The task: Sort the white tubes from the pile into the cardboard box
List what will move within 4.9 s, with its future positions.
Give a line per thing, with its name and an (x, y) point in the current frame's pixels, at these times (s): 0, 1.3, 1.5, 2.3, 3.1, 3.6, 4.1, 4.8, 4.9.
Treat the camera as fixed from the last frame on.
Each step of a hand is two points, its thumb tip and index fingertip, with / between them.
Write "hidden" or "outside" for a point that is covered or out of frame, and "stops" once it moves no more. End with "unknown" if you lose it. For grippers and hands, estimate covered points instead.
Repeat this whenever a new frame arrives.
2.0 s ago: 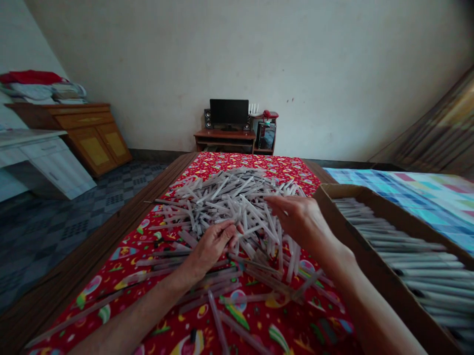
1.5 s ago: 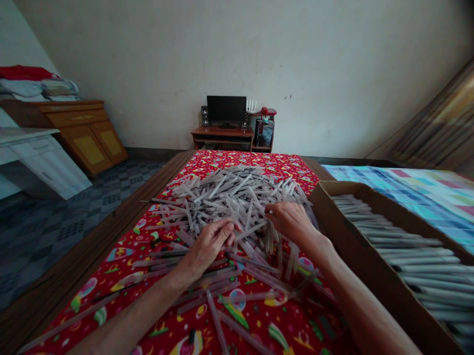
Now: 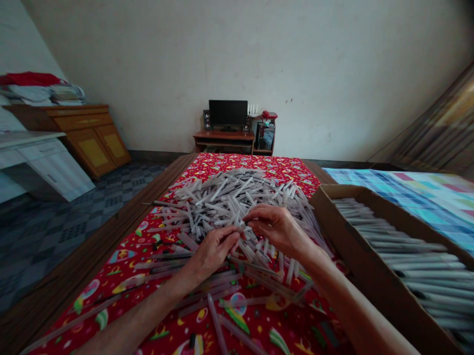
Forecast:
white pen-like tube: (238, 230) (238, 232) (237, 232) (236, 230) (238, 230) (238, 230) (217, 222) (220, 215) (222, 215)
left hand: (240, 233)/(236, 249) (239, 236)/(244, 238) (239, 235)/(243, 236) (238, 233)/(244, 234) (238, 234)/(243, 232) (239, 234)/(245, 234) (222, 215)/(221, 219) (204, 186)/(202, 195) (205, 185)/(203, 196)
right hand: (253, 224)/(244, 225) (243, 223)/(249, 234) (243, 219)/(248, 235) (244, 225)/(245, 230) (246, 227)/(245, 230) (246, 225)/(249, 232) (259, 241)/(266, 244) (237, 233)/(236, 242) (237, 233)/(235, 240)

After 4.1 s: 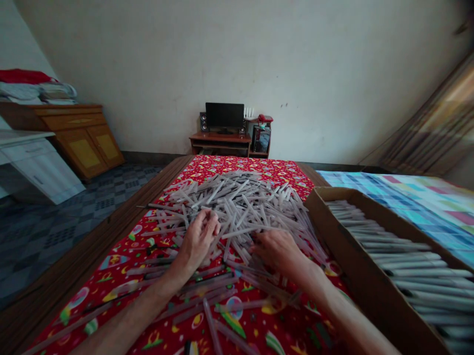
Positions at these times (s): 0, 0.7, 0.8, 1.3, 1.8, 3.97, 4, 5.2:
white pen-like tube: (213, 225) (216, 217) (217, 217) (219, 220) (224, 235) hidden hidden (427, 274)
left hand: (219, 217)/(218, 222) (200, 189)/(198, 198) (202, 188)/(200, 199) (200, 186)/(200, 205) (199, 192)/(198, 217) (232, 224)/(232, 220) (231, 221)/(230, 217) (224, 205)/(224, 207)
right hand: (256, 244)/(262, 246) (234, 236)/(232, 245) (234, 236)/(231, 243) (236, 237)/(232, 242) (232, 242)/(235, 257) unknown

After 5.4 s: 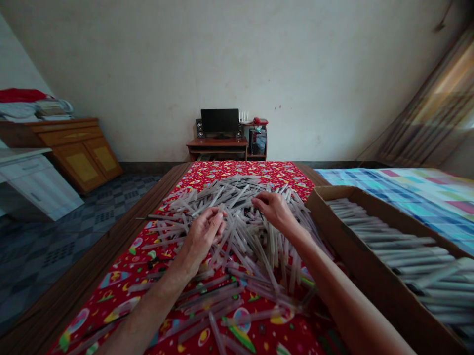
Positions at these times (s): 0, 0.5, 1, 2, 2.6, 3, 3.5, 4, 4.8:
white pen-like tube: (221, 217) (227, 219) (232, 223) (235, 223) (230, 218) stops
thin dark-tipped pen refill: hidden (263, 197) (271, 184) hidden hidden hidden hidden hidden hidden
left hand: (226, 214)/(227, 217) (231, 217)/(231, 220) (234, 223)/(237, 226) (236, 224)/(241, 226) (231, 218)/(235, 222) (232, 218)/(235, 222) stops
right hand: (254, 201)/(255, 209) (262, 196)/(257, 193) (265, 189)/(258, 199) (254, 200)/(243, 196) (247, 214)/(247, 213) (259, 215)/(256, 216) (247, 212)/(247, 211) stops

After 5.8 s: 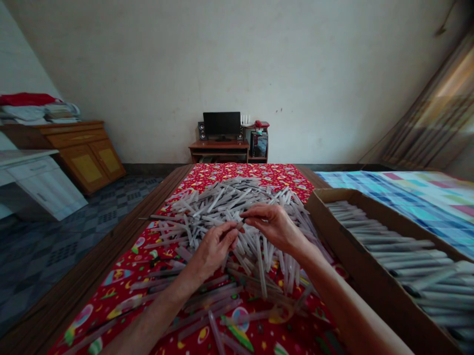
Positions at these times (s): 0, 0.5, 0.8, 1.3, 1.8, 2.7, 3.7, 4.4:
white pen-like tube: (237, 226) (239, 226) (237, 225) (230, 220) (223, 218) (246, 231) stops
left hand: (239, 229)/(242, 237) (239, 231)/(244, 231) (239, 231)/(244, 233) (231, 223)/(236, 223) (225, 218)/(231, 217) (242, 237)/(247, 232) stops
right hand: (246, 220)/(238, 218) (245, 217)/(245, 227) (244, 223)/(241, 231) (255, 222)/(251, 222) outside (257, 233)/(256, 235) (256, 234)/(250, 234) (258, 230)/(251, 224)

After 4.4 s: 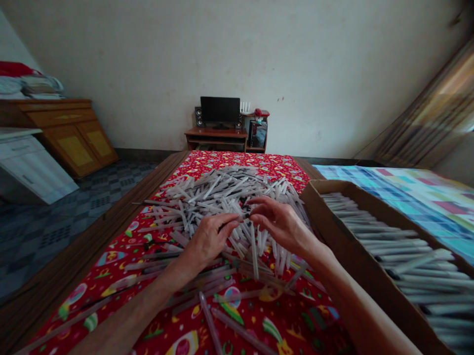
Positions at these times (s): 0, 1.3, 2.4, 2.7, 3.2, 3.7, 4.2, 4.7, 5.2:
right hand: (254, 216)/(247, 211) (253, 212)/(252, 220) (251, 212)/(261, 230) (249, 215)/(255, 227) (248, 213)/(257, 230) (248, 214)/(256, 230) (247, 216)/(248, 221) (248, 214)/(250, 222) (246, 216)/(254, 228)

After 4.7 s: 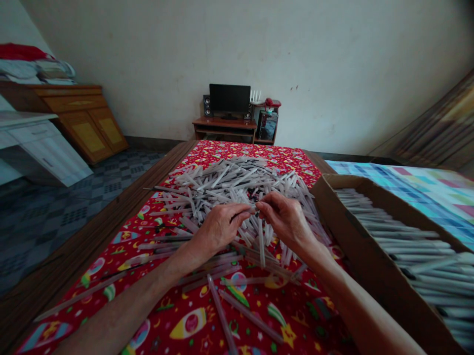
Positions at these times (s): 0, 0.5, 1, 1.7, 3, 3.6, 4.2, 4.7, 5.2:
white pen-like tube: (251, 208) (251, 210) (249, 206) (220, 207) (221, 210) (223, 212) (225, 216) (227, 215) (230, 221)
left hand: (249, 214)/(255, 211) (249, 217)/(256, 216) (246, 210)/(250, 211) (218, 182)/(218, 185) (216, 180)/(213, 185) (210, 180)/(208, 187) (211, 182)/(214, 195) (215, 186)/(216, 195) (218, 188)/(217, 199)
right hand: (259, 204)/(260, 212) (257, 205)/(263, 218) (261, 200)/(263, 218) (243, 235)/(246, 239) (237, 235)/(240, 236) (234, 230)/(238, 237) (230, 230)/(241, 244) (232, 227)/(237, 242) (230, 232)/(223, 210)

